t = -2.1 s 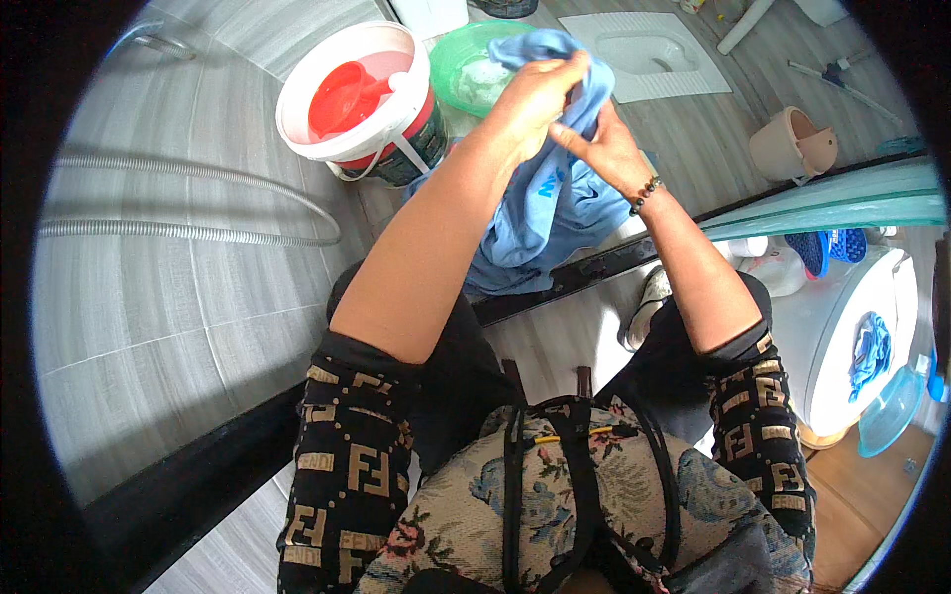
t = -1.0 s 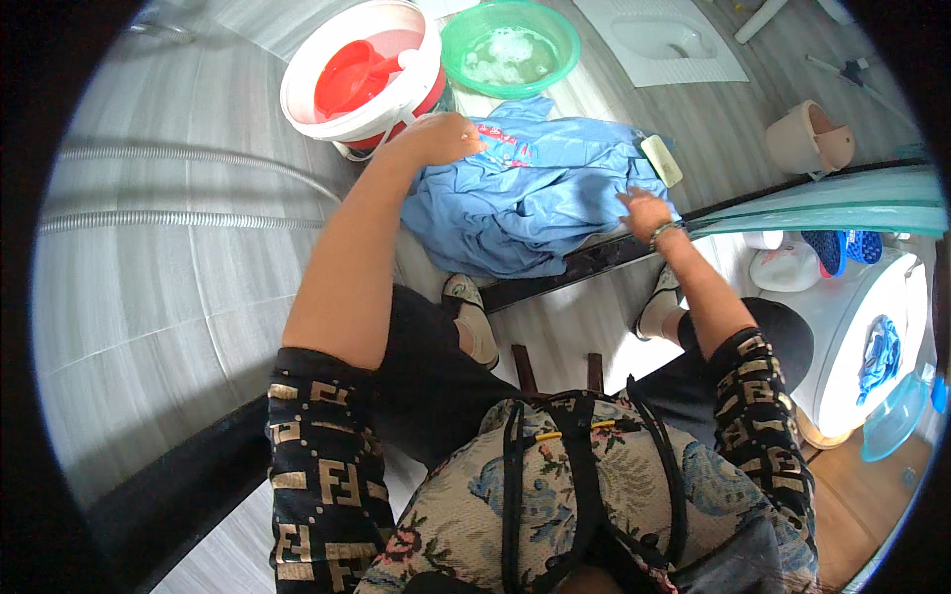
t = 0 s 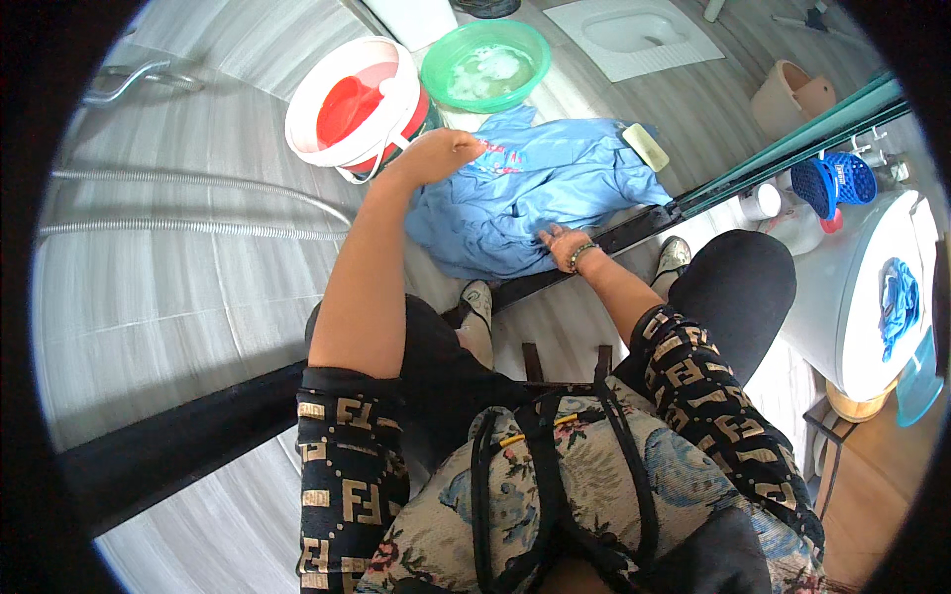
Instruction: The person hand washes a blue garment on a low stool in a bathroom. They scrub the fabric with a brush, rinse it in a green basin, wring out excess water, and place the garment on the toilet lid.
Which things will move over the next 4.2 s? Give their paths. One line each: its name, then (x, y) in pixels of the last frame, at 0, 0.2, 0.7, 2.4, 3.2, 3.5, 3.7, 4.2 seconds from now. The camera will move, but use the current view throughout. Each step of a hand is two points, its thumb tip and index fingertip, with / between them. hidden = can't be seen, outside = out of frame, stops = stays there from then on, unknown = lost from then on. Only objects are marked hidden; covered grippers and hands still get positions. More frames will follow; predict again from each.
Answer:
blue garment with pink print: (532, 190) (532, 190) (537, 189) (553, 178) (556, 179) (553, 180) (553, 184) (551, 190)
cream scrub brush with green bristles: (645, 147) (645, 147) (645, 147) (673, 127) (605, 184) (614, 163) (608, 150) (636, 143)
left hand: (478, 150)/(470, 151) (493, 165)/(485, 166) (471, 184)/(456, 172) (518, 158)/(516, 137) (504, 182)/(503, 157) (510, 193)/(516, 171) (466, 236)/(474, 220) (467, 246)/(469, 220)
right hand: (558, 252)/(541, 232) (560, 258)/(542, 229) (562, 263)/(552, 249) (682, 152)/(694, 138) (626, 209)/(620, 179) (624, 187)/(635, 172) (602, 176)/(616, 158) (633, 164)/(636, 141)

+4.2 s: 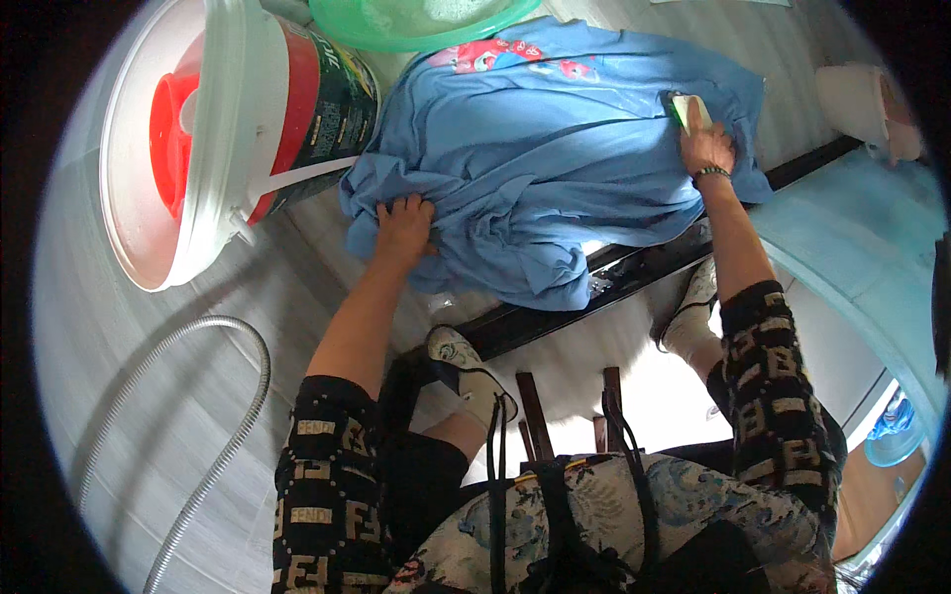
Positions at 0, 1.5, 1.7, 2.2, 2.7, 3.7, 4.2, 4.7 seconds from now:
blue garment with pink print: (544, 156) (555, 145) (536, 157) (544, 154) (539, 156) (547, 151) (556, 165) (554, 176)
cream scrub brush with green bristles: (691, 117) (469, 204) (599, 115) (589, 101) (576, 82) (601, 139) (643, 234) (668, 109)
left hand: (428, 251)/(425, 212) (476, 283)/(458, 257) (474, 291)/(458, 270) (480, 286)/(462, 265) (481, 285)/(464, 266) (454, 204)/(451, 186) (480, 277)/(473, 250) (482, 264)/(452, 230)
right hand: (669, 129)/(678, 99) (481, 228)/(471, 184) (592, 149)/(596, 130) (591, 128)/(597, 112) (583, 106)/(588, 94) (600, 158)/(616, 125) (648, 251)/(647, 219) (649, 123)/(661, 102)

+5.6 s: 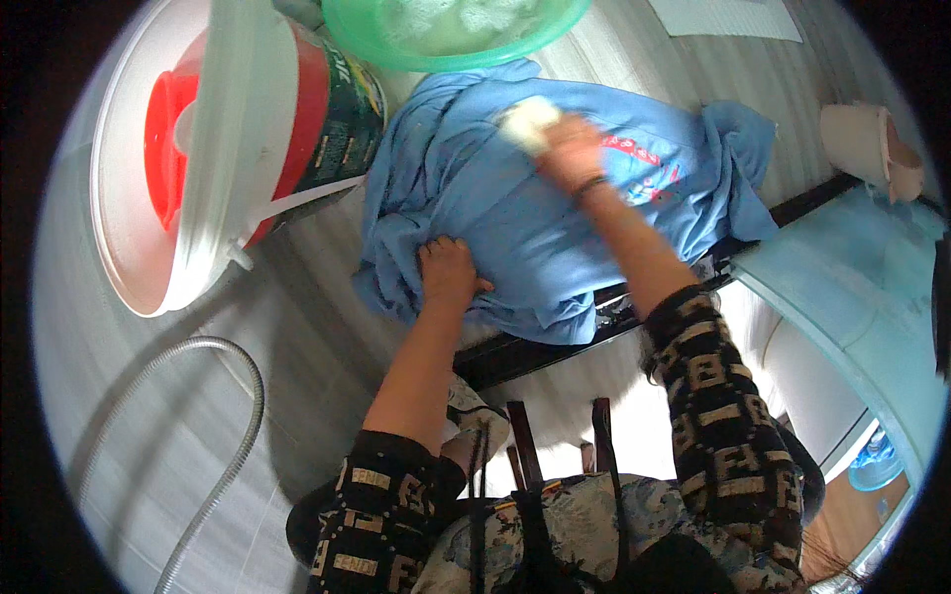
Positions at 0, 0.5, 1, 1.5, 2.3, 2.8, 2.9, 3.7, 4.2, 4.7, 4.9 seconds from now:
blue garment with pink print: (541, 205) (558, 189) stops
cream scrub brush with green bristles: (532, 126) (513, 225) (527, 217) stops
right hand: (544, 152)/(550, 132) (523, 244)/(512, 203) (513, 124)/(530, 87) (618, 93)/(617, 90) (634, 60)/(638, 59) (611, 88)/(608, 86) (610, 91)/(609, 90) (673, 19)/(673, 19) (654, 56)/(661, 45) (679, 66)/(668, 41) (661, 32)/(642, 1)

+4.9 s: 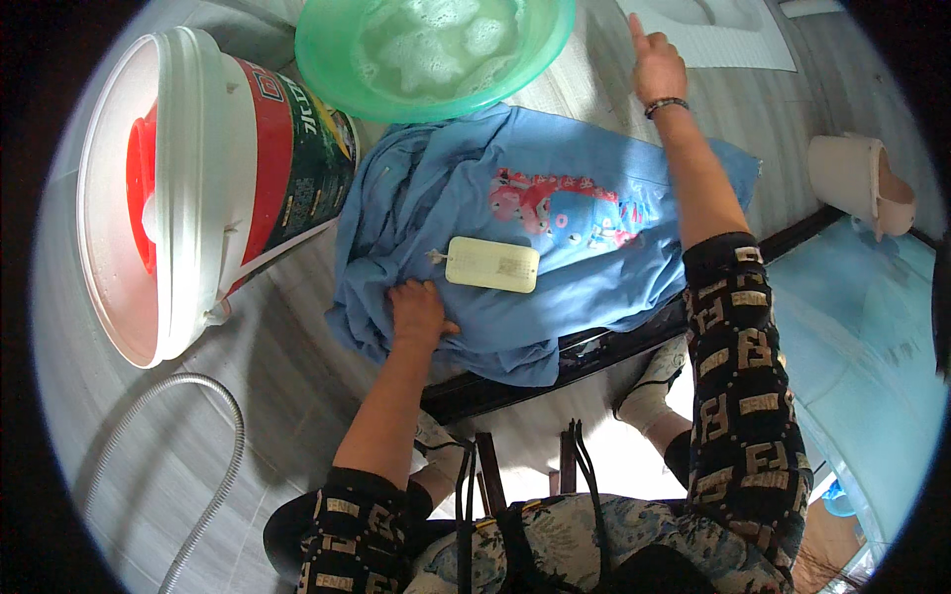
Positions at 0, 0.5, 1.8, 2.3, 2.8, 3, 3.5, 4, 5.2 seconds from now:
blue garment with pink print: (529, 232) (533, 228) (497, 212) (483, 266) (531, 288) (517, 264) (528, 219) (586, 207) (530, 219)
cream scrub brush with green bristles: (492, 264) (492, 264) (492, 264) (492, 264) (492, 264) (492, 264) (492, 264) hidden (466, 265)
red plastic water ladle: (143, 190) (143, 190) (127, 255) hidden (424, 278) (566, 234) (648, 112) hidden (139, 198)
left hand: (455, 332)/(422, 293) (456, 327)/(425, 290) (465, 298)/(450, 276) (461, 314)/(441, 276) (460, 307)/(441, 269) (456, 316)/(436, 276) (456, 317)/(431, 278) (452, 309)/(430, 272) (455, 324)/(427, 282)
right hand: (643, 65)/(626, 32) (637, 107)/(626, 92) (136, 217)/(166, 188) (113, 463)/(77, 400) (680, 475)/(680, 451) (697, 340)/(682, 322) (731, 237)/(723, 218) (87, 414)/(59, 354) (479, 276)/(450, 254)

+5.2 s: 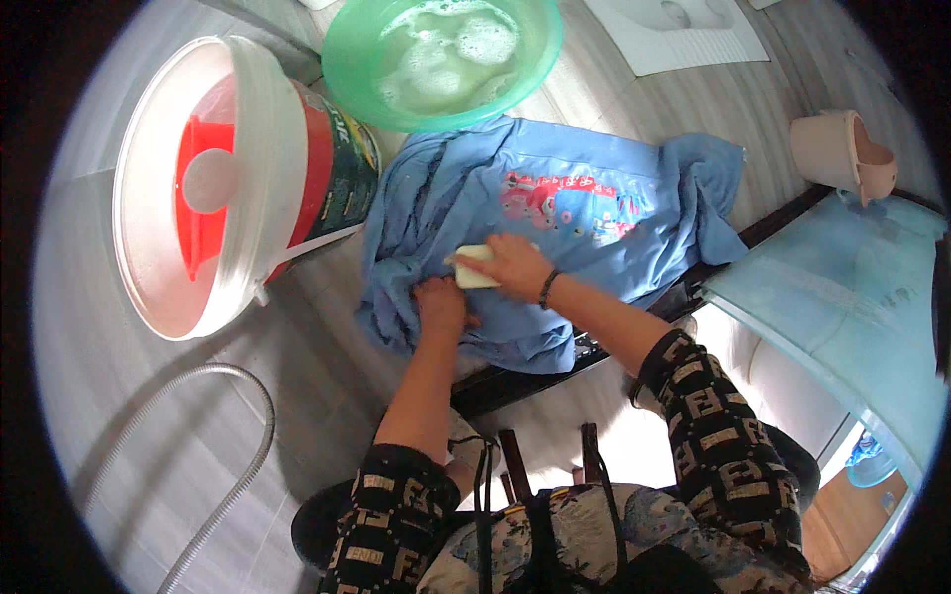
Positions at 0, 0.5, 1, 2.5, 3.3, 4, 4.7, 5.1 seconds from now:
blue garment with pink print: (538, 223) (533, 241) (534, 239) (543, 233) (519, 242) (542, 241) (565, 241) (555, 252)
cream scrub brush with green bristles: (481, 266) (550, 157) (520, 139) (446, 224) (633, 119) (538, 147) (681, 195) (567, 212)
left hand: (473, 325)/(445, 287) (470, 325)/(443, 293) (470, 323)/(444, 290) (471, 326)/(442, 294) (475, 320)/(448, 287) (420, 278)/(407, 254) (553, 325)/(553, 313) (500, 338)/(467, 316)
right hand: (495, 275)/(467, 255) (545, 176)/(564, 158) (530, 151)/(556, 132) (495, 201)/(498, 182) (627, 128)/(656, 117) (549, 165)/(552, 123) (676, 212)/(694, 190) (569, 236)/(560, 211)

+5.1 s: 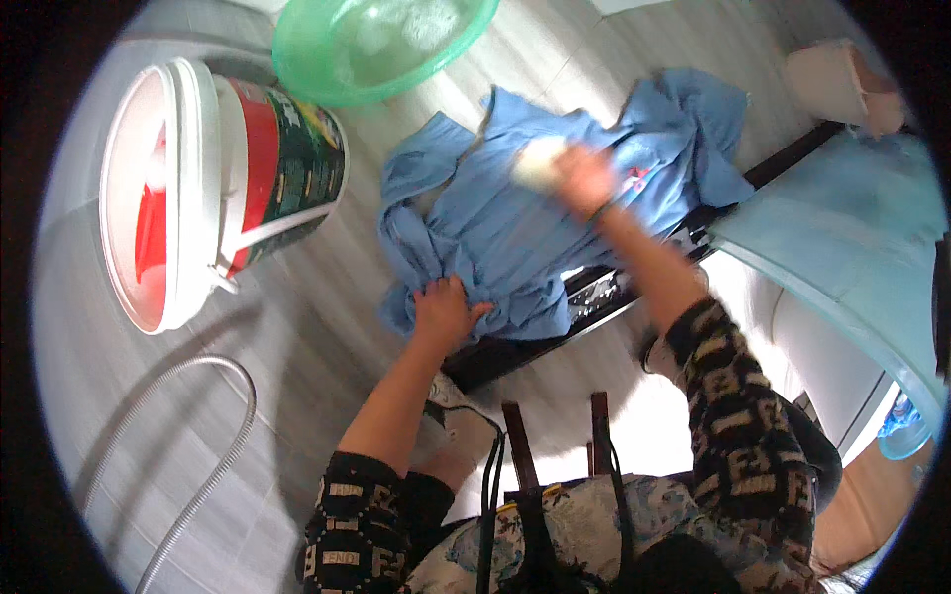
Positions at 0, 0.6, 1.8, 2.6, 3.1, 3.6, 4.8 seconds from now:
blue garment with pink print: (541, 208) (545, 200) (580, 182) (521, 187) (529, 181) (528, 186) (535, 176)
cream scrub brush with green bristles: (544, 163) (656, 96) (571, 219) (581, 9) (533, 249) (538, 110) outside
left hand: (491, 304)/(455, 285) (497, 298)/(457, 282) (482, 227)/(480, 214) (360, 221)/(340, 200) (430, 298)/(407, 274) (427, 286)/(390, 265) (432, 285)/(396, 263)
right hand: (552, 189)/(539, 163) (630, 116)/(639, 89) (588, 220)/(588, 182) (587, 29)/outside (539, 266)/(542, 227) (547, 133)/(544, 113) (541, 2)/outside

